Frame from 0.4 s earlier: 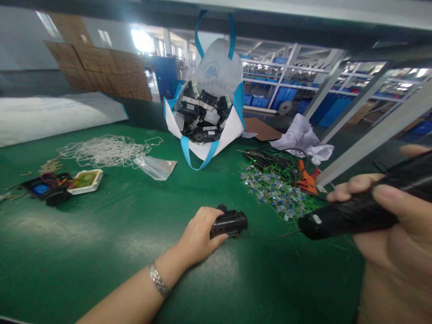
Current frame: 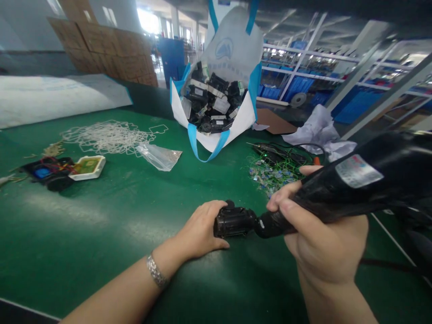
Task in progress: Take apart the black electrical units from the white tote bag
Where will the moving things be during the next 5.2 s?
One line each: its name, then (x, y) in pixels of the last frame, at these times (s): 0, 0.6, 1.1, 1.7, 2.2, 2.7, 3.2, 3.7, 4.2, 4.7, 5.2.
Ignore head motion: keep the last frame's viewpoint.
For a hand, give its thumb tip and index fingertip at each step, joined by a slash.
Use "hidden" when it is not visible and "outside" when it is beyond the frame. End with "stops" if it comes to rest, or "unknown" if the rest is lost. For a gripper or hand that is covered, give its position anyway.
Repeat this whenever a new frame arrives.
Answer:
black electrical unit housing: (234, 222) (233, 222) (234, 221) (236, 222) (238, 223) (237, 220) (232, 219) (235, 219) (224, 219) (219, 219) (218, 220)
black electric screwdriver: (344, 187) (327, 185) (327, 190) (299, 208) (296, 207) (260, 170) (232, 168) (234, 165) (275, 161) (323, 157) (327, 159)
left hand: (227, 247)/(230, 204) (223, 237)/(226, 213) (224, 241)/(224, 213) (232, 246)/(226, 220) (231, 248)/(227, 219) (232, 245)/(232, 213) (230, 245)/(232, 213) (231, 244)/(234, 217) (210, 228)/(219, 211) (212, 228)/(215, 210) (213, 229)/(215, 210)
right hand: (285, 196)/(304, 168) (277, 194)/(292, 172) (287, 193)/(304, 175) (251, 209)/(271, 185) (266, 203)/(288, 175) (234, 165)/(253, 140) (216, 170)/(228, 149) (219, 172)/(228, 153) unknown

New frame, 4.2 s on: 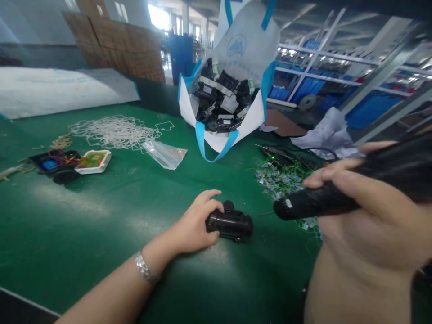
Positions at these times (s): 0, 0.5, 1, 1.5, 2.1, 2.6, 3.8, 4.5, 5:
black electrical unit housing: (229, 223) (224, 223) (223, 224) (223, 223) (217, 199) (224, 205) (207, 193) (213, 200) (216, 203)
white cover with circuit board: hidden hidden hidden hidden (227, 212) (241, 209) (259, 204) (242, 223) (234, 237)
black electric screwdriver: (300, 170) (391, 172) (385, 174) (373, 172) (300, 199) (306, 231) stops
left hand: (215, 231)/(225, 215) (217, 232)/(221, 213) (217, 233)/(220, 213) (217, 232)/(221, 213) (221, 209)/(212, 198) (230, 217)/(229, 204) (214, 202)/(212, 187) (217, 211)/(219, 194) (218, 215)/(221, 198)

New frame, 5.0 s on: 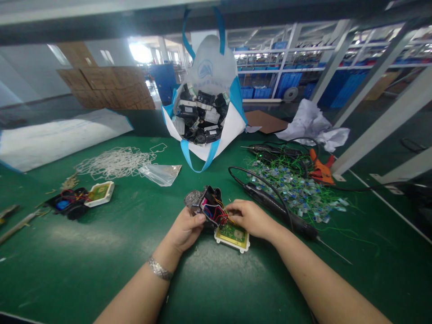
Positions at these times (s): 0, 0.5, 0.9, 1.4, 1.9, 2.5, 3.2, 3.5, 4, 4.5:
black electrical unit housing: (207, 206) (209, 204) (206, 204) (205, 205) (205, 205) (206, 205) (206, 205) (203, 205) (199, 204) (205, 195)
white cover with circuit board: (232, 235) (233, 235) (234, 233) (232, 237) (233, 237) (231, 235) (230, 236) (227, 235) (229, 232) (233, 222)
thin white rubber gasket: hidden hidden hidden hidden hidden (213, 219) (228, 227) (230, 239) hidden hidden
left hand: (207, 216)/(212, 201) (208, 210)/(214, 198) (206, 202)/(210, 195) (202, 206)/(209, 199) (202, 206)/(210, 197) (204, 205)/(211, 197) (206, 213)/(210, 198) (205, 209)/(206, 196) (203, 199)/(204, 193) (206, 204)/(204, 194)
right hand: (230, 217)/(222, 214) (228, 212)/(229, 215) (230, 210)/(230, 212) (230, 218)/(225, 221) (231, 218)/(226, 220) (232, 215)/(224, 210) (241, 218)/(238, 220) (241, 240)/(239, 247) (248, 242)/(240, 228) (248, 239)/(235, 214)

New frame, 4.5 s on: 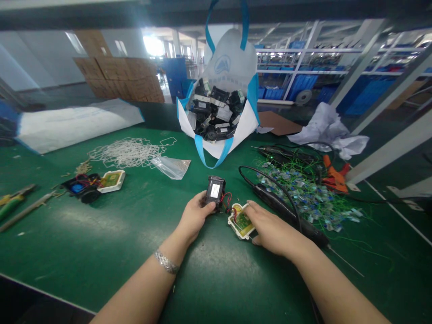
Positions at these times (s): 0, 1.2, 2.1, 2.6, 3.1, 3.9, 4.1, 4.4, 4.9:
white cover with circuit board: (242, 221) (242, 216) (247, 197) (240, 204) stops
thin white rubber gasket: hidden (224, 223) (220, 219) (219, 233) hidden hidden hidden hidden hidden
left hand: (217, 201)/(214, 191) (222, 225)/(227, 222) (224, 221)/(224, 224) (220, 216)/(215, 222) unknown
right hand: (256, 240)/(244, 214) (247, 226)/(246, 209) (259, 188)/(247, 199) (250, 193)/(247, 198) stops

